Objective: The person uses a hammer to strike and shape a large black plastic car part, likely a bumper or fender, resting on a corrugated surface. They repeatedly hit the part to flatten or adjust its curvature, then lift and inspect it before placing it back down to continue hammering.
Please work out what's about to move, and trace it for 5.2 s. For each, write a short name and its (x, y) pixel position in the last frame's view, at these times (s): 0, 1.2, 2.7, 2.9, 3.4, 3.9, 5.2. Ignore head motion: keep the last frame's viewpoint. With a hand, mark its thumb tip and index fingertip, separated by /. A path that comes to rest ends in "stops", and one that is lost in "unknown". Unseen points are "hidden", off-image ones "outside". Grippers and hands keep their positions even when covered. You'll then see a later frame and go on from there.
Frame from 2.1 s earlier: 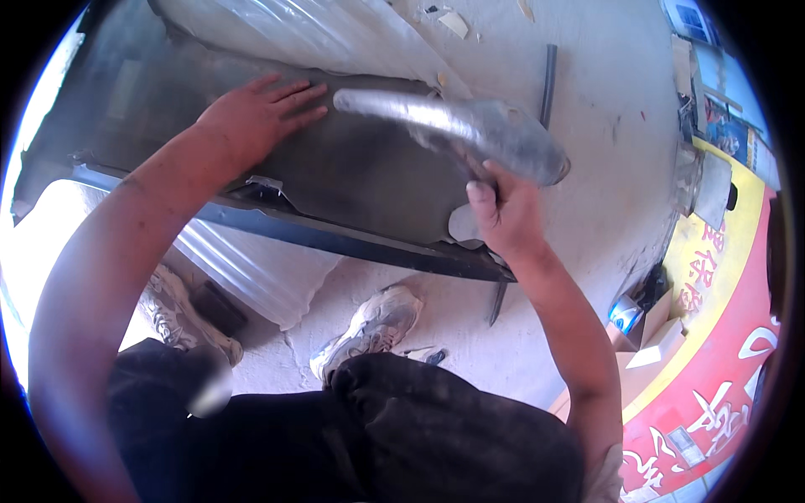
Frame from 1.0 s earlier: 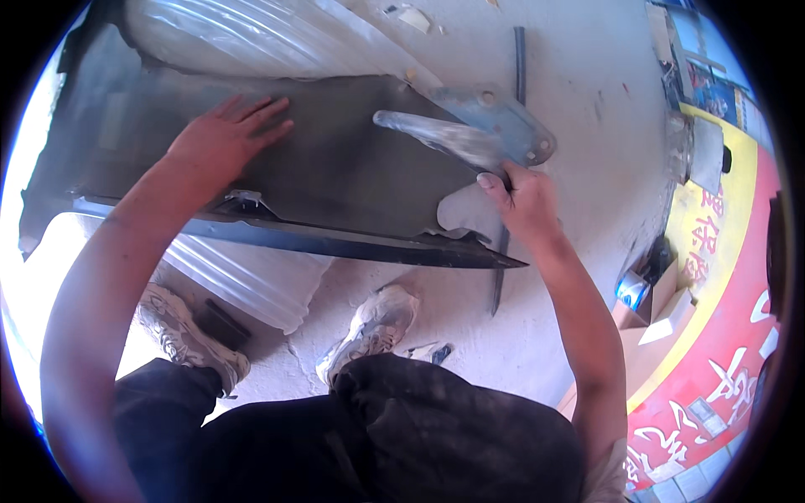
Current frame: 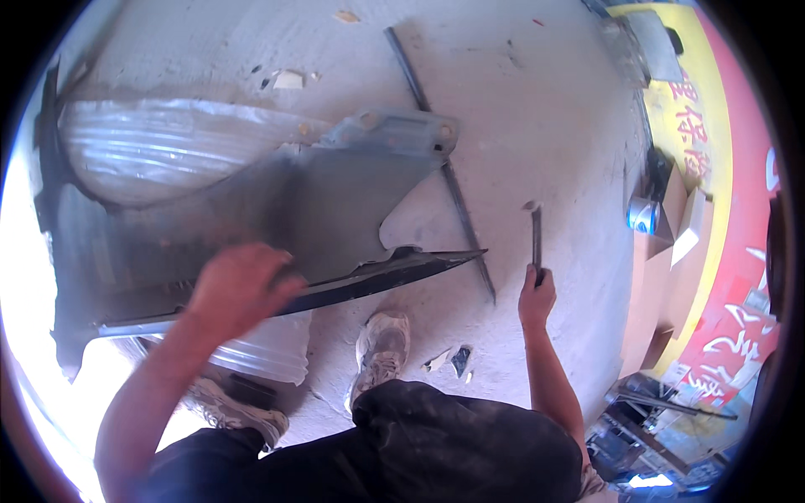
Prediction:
metal body hammer: (537, 239) (633, 502) hidden hidden hidden hidden hidden

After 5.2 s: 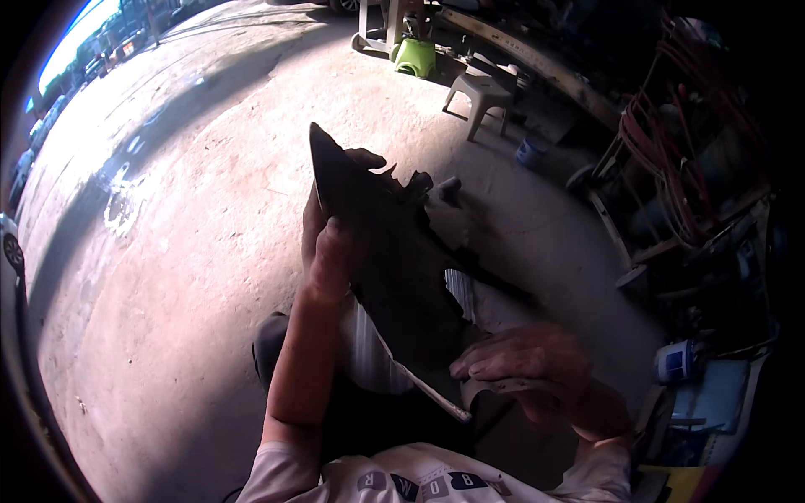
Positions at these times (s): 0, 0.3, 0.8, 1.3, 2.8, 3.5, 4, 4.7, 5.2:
black car fender panel: (402, 283) (386, 291) (333, 324) (330, 321) (538, 342) (553, 367) (530, 347) (509, 339) (500, 332)
left hand: (332, 221)/(367, 154) (232, 256)/(336, 193) (242, 296)/(255, 280) (177, 253)/(292, 311) (551, 224)/(524, 235) (523, 348)/(490, 340) (459, 321)/(446, 312) (464, 362)/(453, 309) (452, 342)/(423, 324)
right hand: (485, 399)/(471, 371) (451, 383)/(425, 364) (404, 428)/(367, 401) (437, 443)/(428, 405) (561, 372)/(664, 300) (530, 406)/(604, 360) (503, 394)/(584, 354) (520, 393)/(587, 353) (530, 418)/(568, 380)

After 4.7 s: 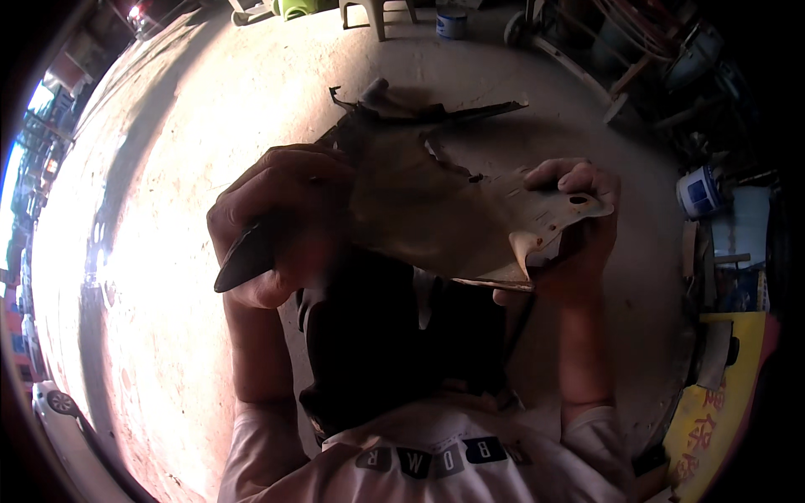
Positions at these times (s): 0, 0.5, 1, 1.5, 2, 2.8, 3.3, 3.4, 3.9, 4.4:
black car fender panel: (409, 207) (398, 204) (406, 188) (403, 180) (404, 168) (393, 183) (394, 193) (393, 194) (393, 199) (398, 174)
left hand: (318, 268)/(312, 203) (299, 246)/(281, 240) (318, 246)/(298, 228) (361, 267)/(310, 202) (349, 178)/(353, 114) (298, 244)/(282, 193) (297, 263)/(281, 212) (296, 265)/(279, 213) (297, 272)/(281, 219) (290, 225)/(283, 178)
right hand: (488, 282)/(565, 188) (517, 314)/(563, 240) (516, 309)/(561, 241) (584, 282)/(572, 272) (557, 292)/(560, 259) (574, 307)/(548, 277) (557, 302)/(547, 289) (556, 304)/(546, 289) (544, 311)/(541, 301) (538, 274)/(549, 209)

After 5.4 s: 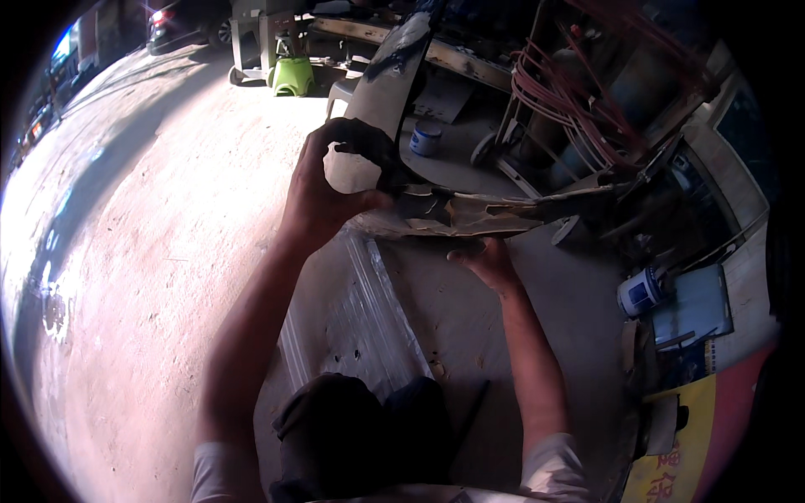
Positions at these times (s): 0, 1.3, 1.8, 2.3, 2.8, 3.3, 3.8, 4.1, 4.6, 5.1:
black car fender panel: (428, 201) (547, 113) (577, 213) (517, 207) (605, 261) (592, 275) (596, 267) (619, 282) (632, 277) (644, 287)
right hand: (447, 257)/(466, 211) (531, 192)/(528, 165) (506, 319)/(522, 287) (517, 330)/(540, 298) (520, 339)/(537, 313) (516, 334)/(536, 307) (520, 332)/(533, 309) (515, 337)/(531, 311) (514, 327)/(524, 310) (510, 334)/(528, 297)

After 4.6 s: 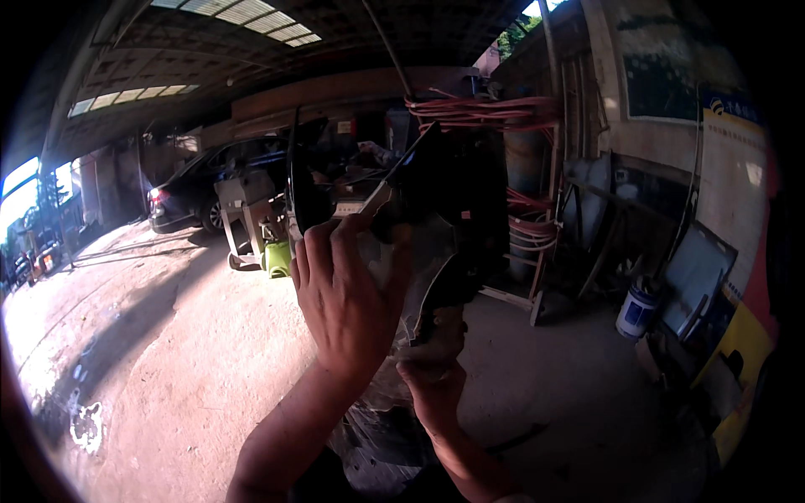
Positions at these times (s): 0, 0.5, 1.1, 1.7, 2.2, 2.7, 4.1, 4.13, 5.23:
black car fender panel: (409, 308) (406, 308) (386, 306) (382, 306) (365, 328) (356, 362) (387, 413) (386, 413) (392, 420)
left hand: (400, 245)/(359, 210) (398, 220)/(421, 185) (410, 209)/(407, 190) (322, 239)/(307, 175) (199, 229)/(164, 177) (239, 385)/(246, 386) (313, 473)/(312, 479) (311, 465)/(310, 472) (287, 449)/(279, 453)
right hand: (401, 366)/(408, 357) (393, 367)/(408, 350) (384, 369)/(398, 354) (422, 345)/(425, 343) (444, 272)/(445, 281) (380, 306)/(403, 314) (357, 439)/(353, 414) (354, 444)/(349, 417) (333, 456)/(330, 434)

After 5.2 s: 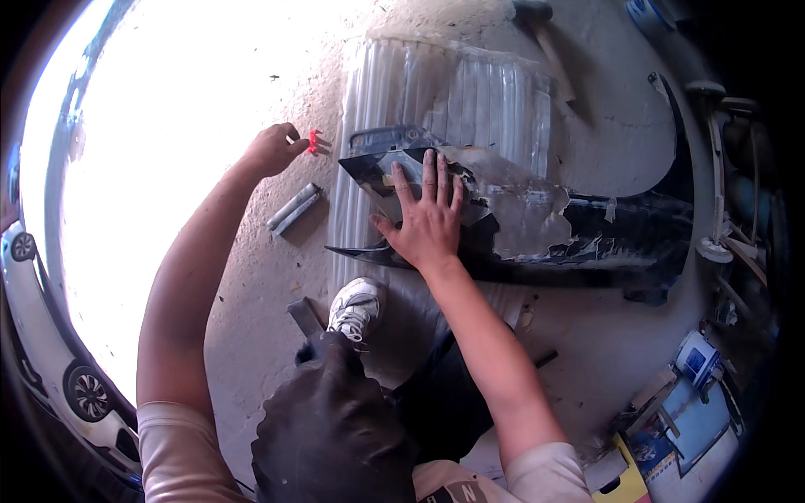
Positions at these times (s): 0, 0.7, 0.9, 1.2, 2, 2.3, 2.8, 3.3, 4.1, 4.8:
black car fender panel: (522, 226) (539, 230) (515, 226) (500, 210) (487, 208) (491, 207) (488, 204) (483, 202) (481, 204) (477, 202)
left hand: (304, 142)/(290, 142) (282, 187)/(271, 170) (328, 170)/(319, 153) (380, 147)/(377, 131) (364, 170)/(375, 154) (368, 171)/(372, 150) (377, 141)/(375, 155) (372, 155)/(379, 163) (367, 151)/(376, 156) (367, 185)/(369, 171)
right hand: (377, 213)/(398, 162) (396, 203)/(441, 164) (380, 194)/(441, 166) (391, 188)/(440, 165) (397, 148)/(430, 133) (392, 150)/(424, 135) (403, 151)/(425, 140) (396, 147)/(426, 135) (388, 148)/(418, 136) (392, 197)/(439, 146)

